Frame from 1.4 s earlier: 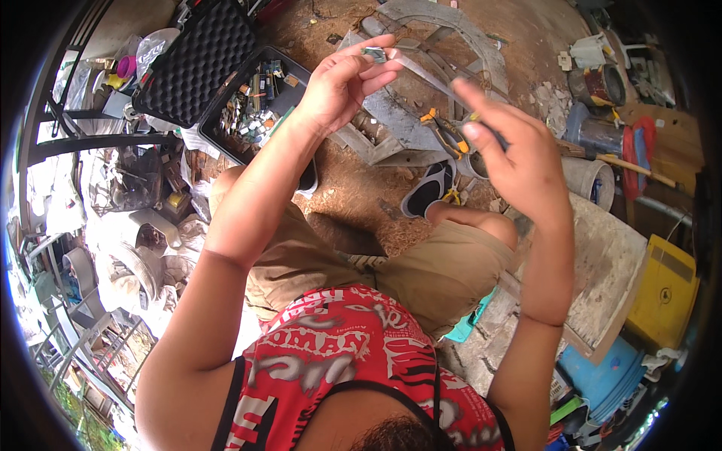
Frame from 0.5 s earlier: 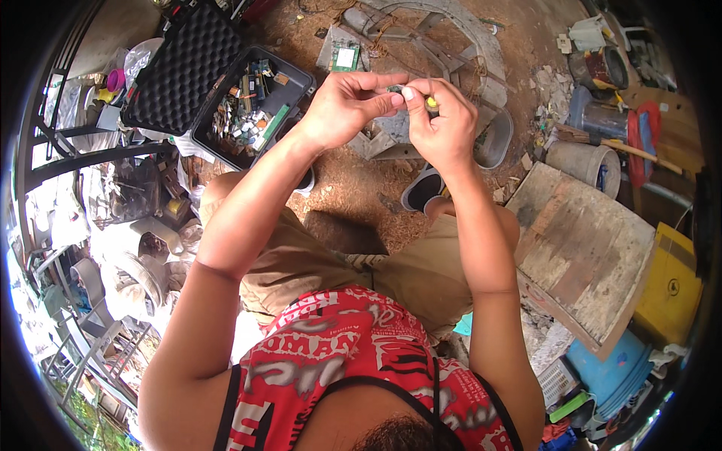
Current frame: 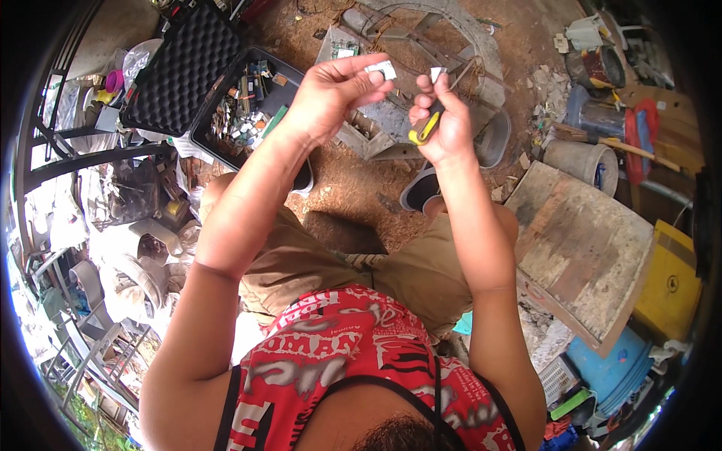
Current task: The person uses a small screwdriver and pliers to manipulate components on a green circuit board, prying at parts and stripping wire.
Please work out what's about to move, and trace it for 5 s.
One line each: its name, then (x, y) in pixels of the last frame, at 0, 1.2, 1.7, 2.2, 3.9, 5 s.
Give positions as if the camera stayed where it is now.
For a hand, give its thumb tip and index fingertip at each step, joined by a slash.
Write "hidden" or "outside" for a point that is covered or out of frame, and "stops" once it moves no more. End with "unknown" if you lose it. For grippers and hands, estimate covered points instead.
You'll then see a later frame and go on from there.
yellow and black screwdriver: (437, 107) (455, 105) (524, 182) (465, 98) (429, 99) (434, 102)
small green circuit board: (380, 71) (413, 92) hidden hidden hidden hidden
left hand: (379, 77)/(386, 60) (397, 105)/(408, 71) (372, 80)/(372, 58) (338, 62)/(332, 43) (393, 107)/(390, 73) (395, 103)/(398, 80)
right hand: (442, 75)/(430, 75) (432, 94)/(431, 88) (525, 153)/(522, 153) (456, 103)/(453, 84) (404, 101)/(402, 88) (405, 103)/(403, 92)

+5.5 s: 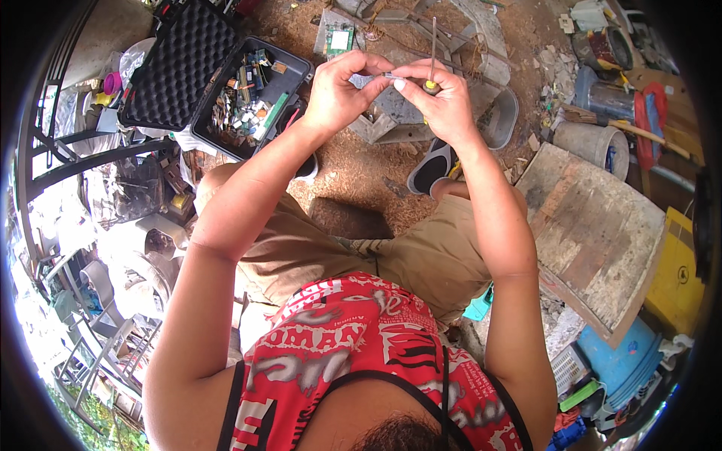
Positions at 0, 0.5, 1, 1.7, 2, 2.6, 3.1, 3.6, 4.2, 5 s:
yellow and black screwdriver: (431, 85) (477, 45) (415, 64) (399, 65) (397, 64) (393, 61) stops
orange and black pliers: (432, 97) (432, 97) hidden hidden hidden hidden hidden (431, 97) (457, 51) (506, 23)
small green circuit board: (387, 77) (365, 83) stops
left hand: (388, 81)/(384, 67) (377, 88)/(375, 80) (374, 91)/(373, 84) (376, 93)/(374, 85) (377, 93)/(375, 86) (382, 91)/(375, 84) stops
right hand: (398, 84)/(396, 68) (470, 62)/(456, 39) (399, 67)/(405, 68) (387, 71)/(397, 61) (383, 70)/(400, 57) (381, 67)/(395, 59) (371, 77)/(391, 53) (443, 124)/(454, 88) (461, 79)/(472, 28) (466, 52)/(496, 3)

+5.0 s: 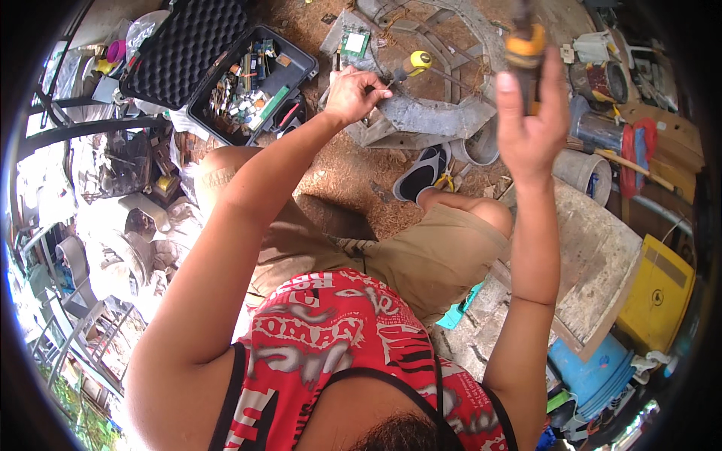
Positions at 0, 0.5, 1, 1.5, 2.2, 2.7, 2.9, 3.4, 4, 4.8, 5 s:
yellow and black screwdriver: (399, 74) (398, 71) (423, 117) (447, 137) (449, 140) (466, 142) (447, 139) (474, 141) (458, 143) (484, 122) (473, 116)
orange and black pliers: (525, 56) (430, 105) (433, 108) (438, 112) stops
small green circuit board: (372, 90) (373, 88) (372, 77) (371, 61) (376, 56) (385, 68) (384, 68) (394, 80) (402, 63) (405, 80) (404, 77)
left hand: (390, 95)/(380, 92) (389, 95)/(377, 91) (384, 80)/(385, 75) (377, 66)/(381, 53) (378, 59)/(378, 49) (387, 68)/(391, 58) (383, 64)/(390, 57) (393, 80)/(400, 75) (405, 78)/(409, 52) (401, 86)/(417, 71) (400, 82)/(413, 66)
right hand: (484, 75)/(519, 37) (427, 121)/(442, 97) (455, 152)/(423, 100) (472, 176)/(444, 121) (452, 161)/(445, 120) (474, 158)/(463, 126) (455, 168)/(450, 130) (482, 150)/(468, 122) (463, 156)/(461, 123) (498, 132)/(479, 109) (495, 136)/(480, 110)

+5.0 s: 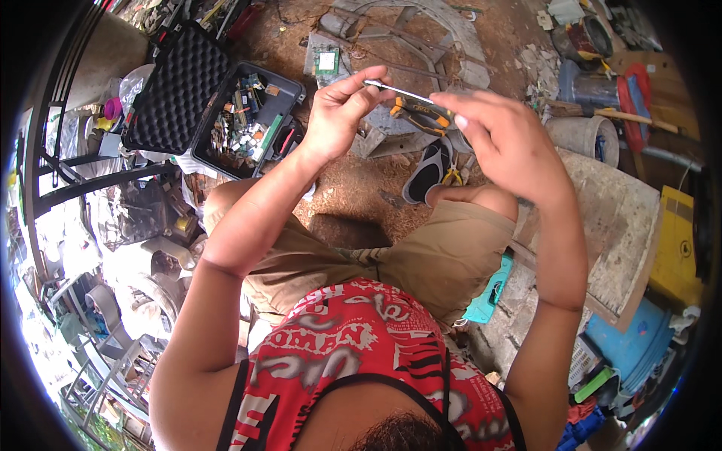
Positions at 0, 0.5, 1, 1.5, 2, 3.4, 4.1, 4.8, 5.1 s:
yellow and black screwdriver: (442, 105) (420, 103) (418, 106) (422, 89) (415, 89) (448, 74) (482, 97) (517, 123) (450, 77)
small green circuit board: (373, 83) (395, 103) (387, 99) (385, 92) (380, 84) (348, 54) (447, 93) hidden hidden
small silver metal cover: hidden hidden hidden hidden (390, 82) (423, 69) hidden hidden hidden
left hand: (370, 90)/(380, 71) (388, 99)/(405, 96) (387, 99)/(404, 101) (380, 100)/(384, 80) (372, 92)/(376, 74) (341, 53)/(345, 44) (402, 105)/(403, 91) (333, 64)/(316, 49) (326, 65)/(307, 45)
right hand: (468, 119)/(448, 97) (397, 115)/(403, 86) (394, 103)/(403, 95) (397, 81)/(397, 87) (383, 92)/(392, 80) (421, 66)/(422, 62) (457, 91)/(455, 91) (508, 124)/(510, 110) (445, 87)/(443, 68)

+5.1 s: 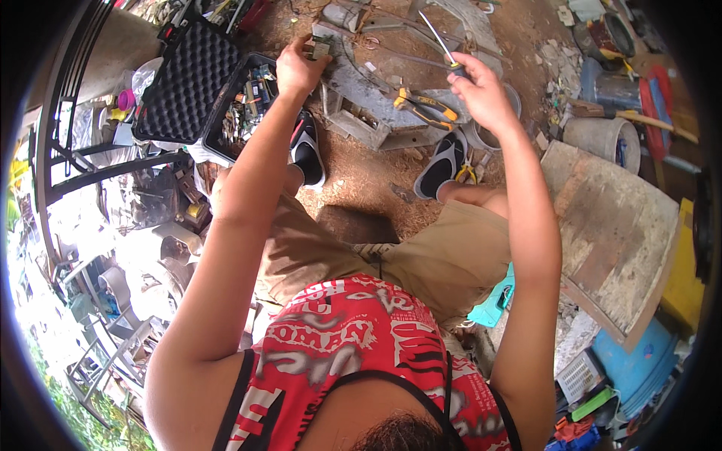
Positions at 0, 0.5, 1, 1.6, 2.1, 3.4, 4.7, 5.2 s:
yellow and black screwdriver: (456, 67) (406, 57) (420, 48) (423, 43) stops
larger green circuit board with white label: (316, 50) (356, 56) (364, 42) (367, 40) stops
left hand: (329, 57)/(309, 38) (351, 67)/(347, 49) (363, 54)/(360, 41) (366, 48)/(363, 28) (348, 32)/(365, 33) (348, 47)/(361, 21) (366, 55)/(364, 28) (369, 56)/(364, 24)
right hand: (450, 77)/(448, 58) (384, 68)/(385, 52) (394, 55)/(399, 48) (398, 48)/(401, 35) (405, 41)/(398, 34) (412, 40)/(400, 32) (408, 40)/(400, 32) (406, 42)/(400, 34)

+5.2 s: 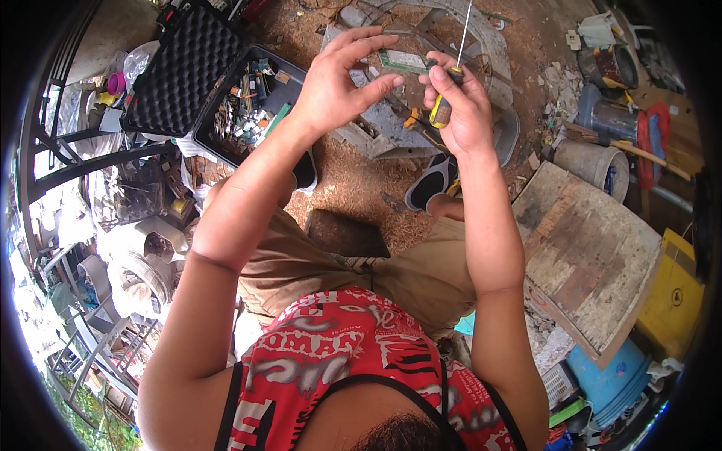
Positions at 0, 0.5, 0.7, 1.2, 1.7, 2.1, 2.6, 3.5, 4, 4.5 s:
yellow and black screwdriver: (456, 71) (439, 70) (433, 69) (422, 75) (419, 80) (414, 80) (401, 87) (385, 93) stops
larger green circuit board with white label: (405, 61) (370, 89) (375, 92) (366, 99) (359, 99) (363, 101) stops
left hand: (395, 76)/(395, 40) (361, 89)/(363, 80) (364, 93)/(366, 83) (362, 103)/(369, 92) (361, 105)/(364, 94) (369, 106)/(366, 95) (372, 109)/(369, 97) stops
right hand: (437, 69)/(428, 56) (431, 91)/(438, 56) (432, 87)/(434, 56) (418, 94)/(416, 65) (437, 96)/(454, 64) (429, 96)/(451, 78) (410, 96)/(431, 61) (394, 102)/(393, 60) stops

